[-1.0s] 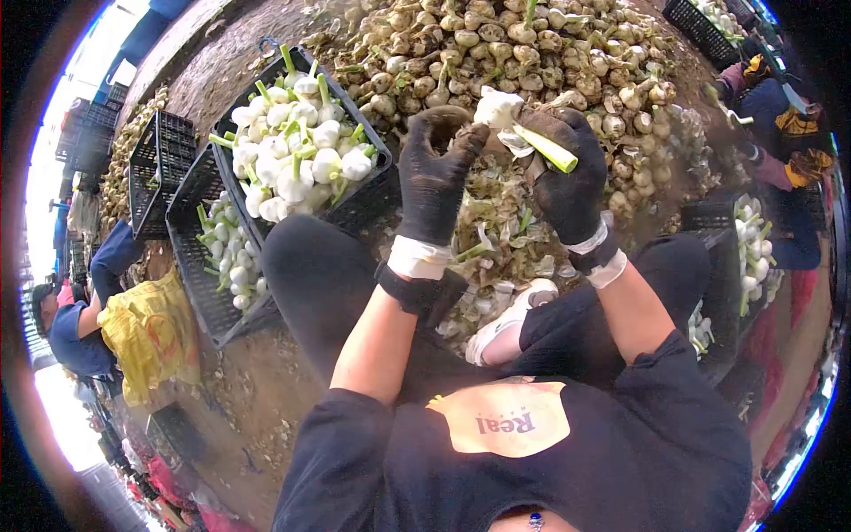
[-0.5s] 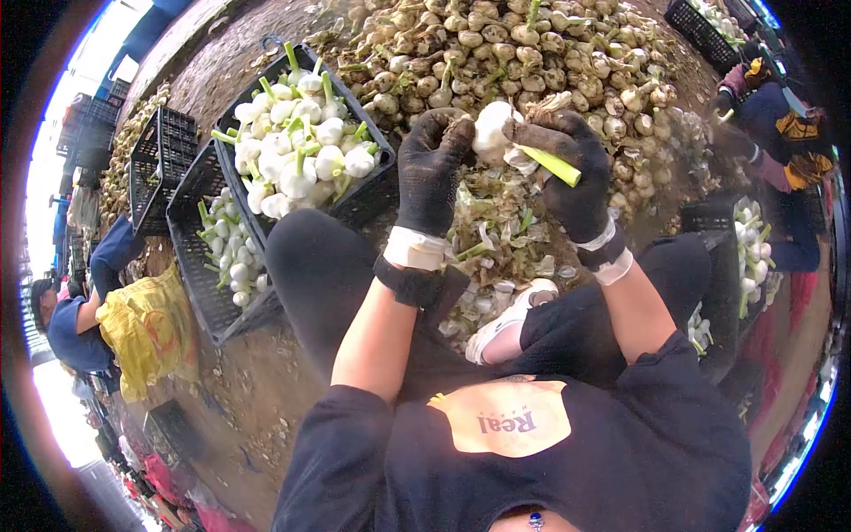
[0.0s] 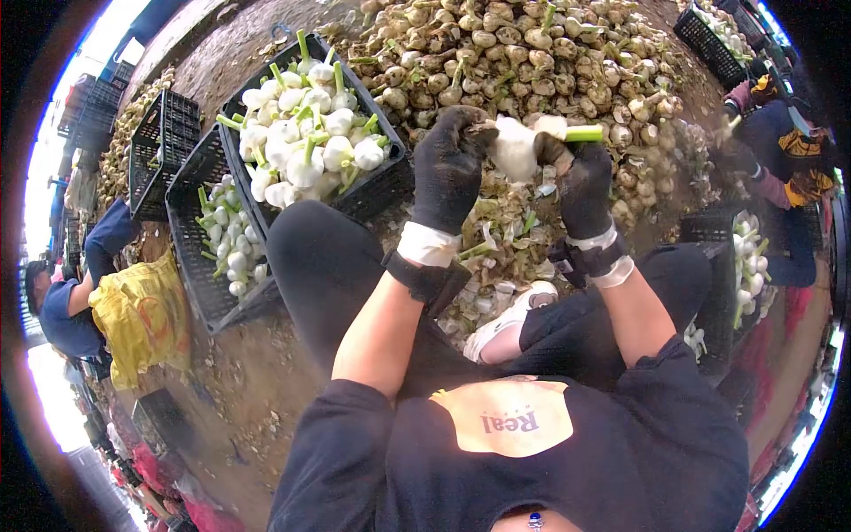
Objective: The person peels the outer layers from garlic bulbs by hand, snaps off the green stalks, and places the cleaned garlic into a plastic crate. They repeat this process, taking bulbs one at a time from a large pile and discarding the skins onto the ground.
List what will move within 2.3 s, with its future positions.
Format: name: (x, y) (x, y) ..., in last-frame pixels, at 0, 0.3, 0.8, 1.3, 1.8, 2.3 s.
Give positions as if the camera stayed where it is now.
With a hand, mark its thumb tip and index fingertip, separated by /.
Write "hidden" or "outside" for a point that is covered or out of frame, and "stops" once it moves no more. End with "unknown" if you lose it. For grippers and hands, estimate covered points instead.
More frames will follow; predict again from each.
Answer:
white garlic bulb with green stalk: (517, 146) (535, 125) (443, 130) (345, 120) stops
unpeeled brownish garlic bulb: hidden hidden hidden hidden (551, 67) (472, 135)
left hand: (485, 130)/(477, 120) (502, 191)/(485, 151) (456, 146)/(426, 107) (374, 136)/(366, 104) (418, 128)/(418, 94) (475, 130)/(465, 115)
right hand: (540, 132)/(535, 126) (561, 119)/(552, 112) (567, 113)/(560, 98) (524, 128)/(532, 124) (534, 69)/(543, 56) (500, 136)/(489, 119)

